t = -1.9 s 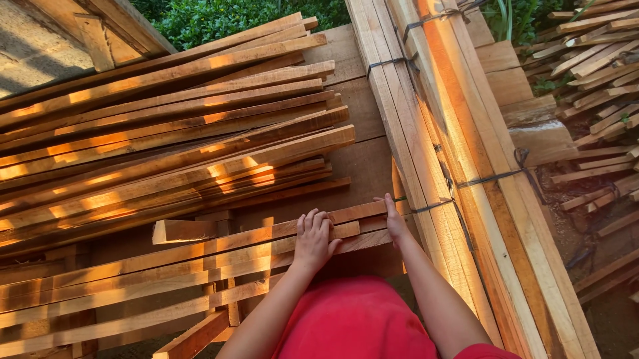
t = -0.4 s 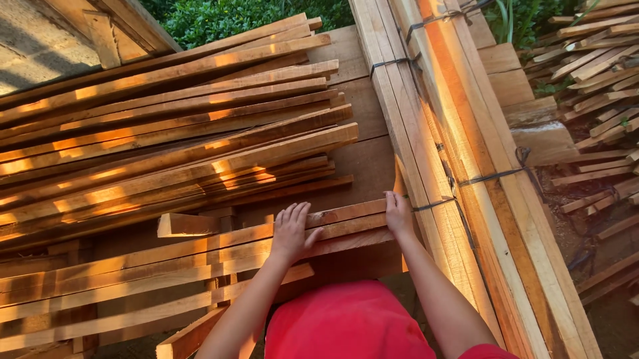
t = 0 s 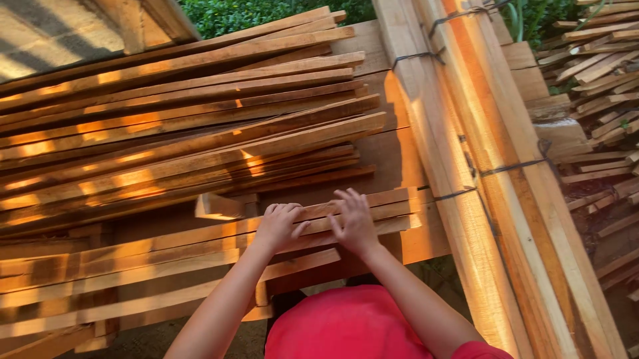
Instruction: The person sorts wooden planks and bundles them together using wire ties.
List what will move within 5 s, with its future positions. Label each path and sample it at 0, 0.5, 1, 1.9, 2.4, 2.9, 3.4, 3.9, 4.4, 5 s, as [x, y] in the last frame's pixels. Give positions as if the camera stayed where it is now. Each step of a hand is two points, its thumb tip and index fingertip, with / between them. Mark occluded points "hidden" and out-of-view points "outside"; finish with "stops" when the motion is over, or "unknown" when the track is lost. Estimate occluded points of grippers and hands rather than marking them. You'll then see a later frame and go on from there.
long pale wooden plank: [125, 308] [125, 308] [125, 308] [106, 301] [125, 298] [138, 292] [133, 285] [124, 286] [148, 274] [152, 269]
left hand: [307, 224]/[303, 212] [213, 261]/[190, 219] [214, 255]/[192, 224] [149, 291]/[142, 278] [145, 307]/[143, 289] [155, 300]/[156, 281] [145, 292]/[144, 279] [156, 279]/[161, 273] [139, 288]/[128, 265] [136, 280]/[133, 264]
right hand: [330, 216]/[334, 202] [245, 253]/[259, 215] [246, 246]/[260, 215] [142, 306]/[156, 279] [180, 302]/[177, 284] [165, 298]/[156, 277] [165, 292]/[168, 277] [153, 287]/[143, 270] [166, 279]/[161, 262] [164, 278]/[158, 261]

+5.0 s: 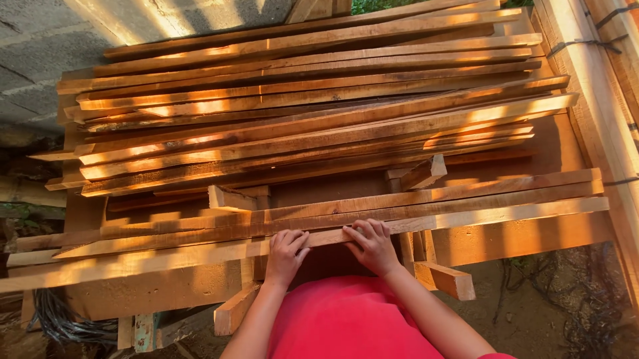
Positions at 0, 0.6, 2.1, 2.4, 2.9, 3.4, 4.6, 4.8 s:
long pale wooden plank: [310, 240] [318, 234] [318, 234] [312, 235] [307, 238] [300, 233] [295, 249] [293, 243]
left hand: [307, 249]/[306, 232] [322, 245]/[319, 229] [328, 245]/[306, 201] [329, 245]/[313, 202] [328, 247]/[314, 203] [320, 242]/[323, 207] [267, 241]/[284, 237] [266, 239]/[282, 238]
right hand: [346, 246]/[345, 228] [362, 240]/[362, 226] [342, 243]/[334, 196] [339, 244]/[335, 198] [337, 244]/[334, 198] [341, 241]/[332, 195] [305, 218]/[331, 216] [306, 216]/[332, 214]

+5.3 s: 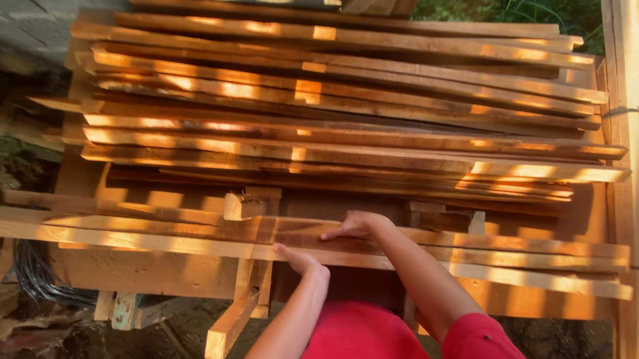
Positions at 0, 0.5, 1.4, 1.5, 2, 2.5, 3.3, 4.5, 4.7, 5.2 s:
long pale wooden plank: [305, 255] [307, 258] [305, 250] [307, 244] [311, 242] [312, 244] [311, 241] [317, 224] stops
left hand: [275, 247]/[289, 245] [281, 250]/[293, 248] [278, 243]/[295, 243] [279, 242]/[296, 245] [342, 272]/[335, 224] [333, 263]/[343, 220] [338, 266]/[333, 214] [344, 259]/[330, 212] [322, 247]/[315, 209] [248, 247]/[234, 214]
right hand: [324, 237]/[343, 231] [329, 242]/[347, 225] [313, 230]/[336, 223] [325, 229]/[336, 215] [374, 255]/[377, 225] [374, 262]/[370, 219] [365, 272]/[369, 222] [354, 271]/[365, 224] [331, 270]/[340, 234] [280, 244]/[301, 217]

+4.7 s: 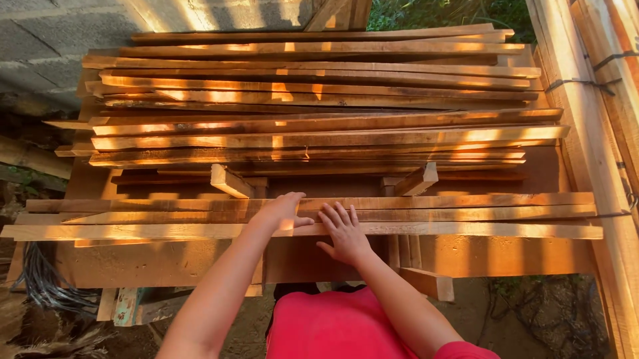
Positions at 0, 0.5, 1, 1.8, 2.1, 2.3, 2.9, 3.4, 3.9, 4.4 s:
left hand: [309, 225]/[300, 194] [241, 232]/[226, 205] [243, 231]/[223, 204] [241, 233]/[222, 205] [202, 232]/[192, 209] [158, 228]/[150, 207] [122, 237]/[122, 225] [32, 268]/[31, 265] [66, 270]/[69, 257] [55, 254]/[61, 253]
right hand: [319, 245]/[324, 210] [269, 227]/[288, 201] [273, 227]/[291, 199] [264, 236]/[281, 205] [186, 232]/[204, 209] [149, 221]/[163, 199] [157, 219]/[165, 196] [32, 275]/[36, 266] [55, 261]/[69, 254] [73, 267]/[79, 263]

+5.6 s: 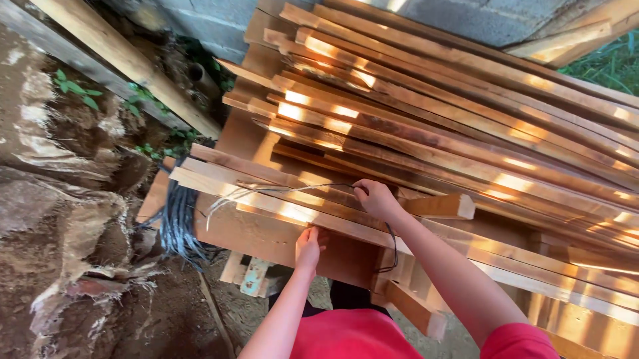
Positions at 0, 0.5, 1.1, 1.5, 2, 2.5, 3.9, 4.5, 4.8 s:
thin black wire tie: [353, 185] [347, 187] [381, 203] [385, 210] [384, 232] [373, 230] [397, 246] [341, 244] [360, 229]
left hand: [313, 227]/[321, 228] [348, 227]/[350, 238] [374, 242]/[374, 249] [316, 241]/[329, 238] [311, 227]/[333, 215] [343, 247]/[354, 256] [370, 263]/[370, 259] [366, 238]/[365, 223] [367, 234]/[370, 236]
right hand: [356, 191]/[355, 187] [348, 197]/[346, 189] [384, 176]/[385, 168] [356, 178]/[353, 175] [335, 184]/[350, 193] [360, 195]/[357, 196] [394, 233]/[392, 232] [349, 251]/[349, 246] [395, 195]/[370, 182]

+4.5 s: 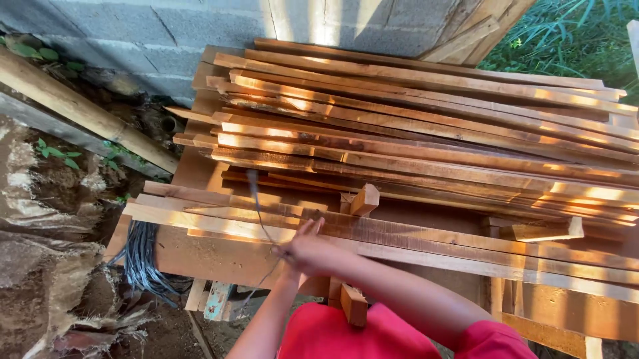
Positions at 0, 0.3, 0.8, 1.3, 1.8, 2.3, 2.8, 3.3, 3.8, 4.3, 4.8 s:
thin black wire tie: [283, 251] [306, 236] [303, 237] [321, 210] [316, 200] [310, 207] [317, 204] [323, 193] [309, 201] [317, 202] [316, 207]
left hand: [314, 244]/[313, 231] [313, 240]/[317, 242] [311, 242]/[315, 242] [309, 252]/[313, 257] [317, 208]/[318, 205] [311, 207]/[317, 209] [305, 201]/[313, 207] [302, 204]/[308, 205] [310, 197]/[314, 203] [319, 216]/[322, 216] [323, 188]/[322, 189]
right hand: [277, 253]/[284, 250] [310, 197]/[293, 189] [311, 239]/[309, 225] [318, 205]/[317, 210] [310, 192]/[307, 198] [318, 209]/[316, 207] [316, 211]/[314, 209] [319, 192]/[314, 194] [317, 203]/[313, 200] [315, 203]/[313, 208] [316, 209]/[315, 213]

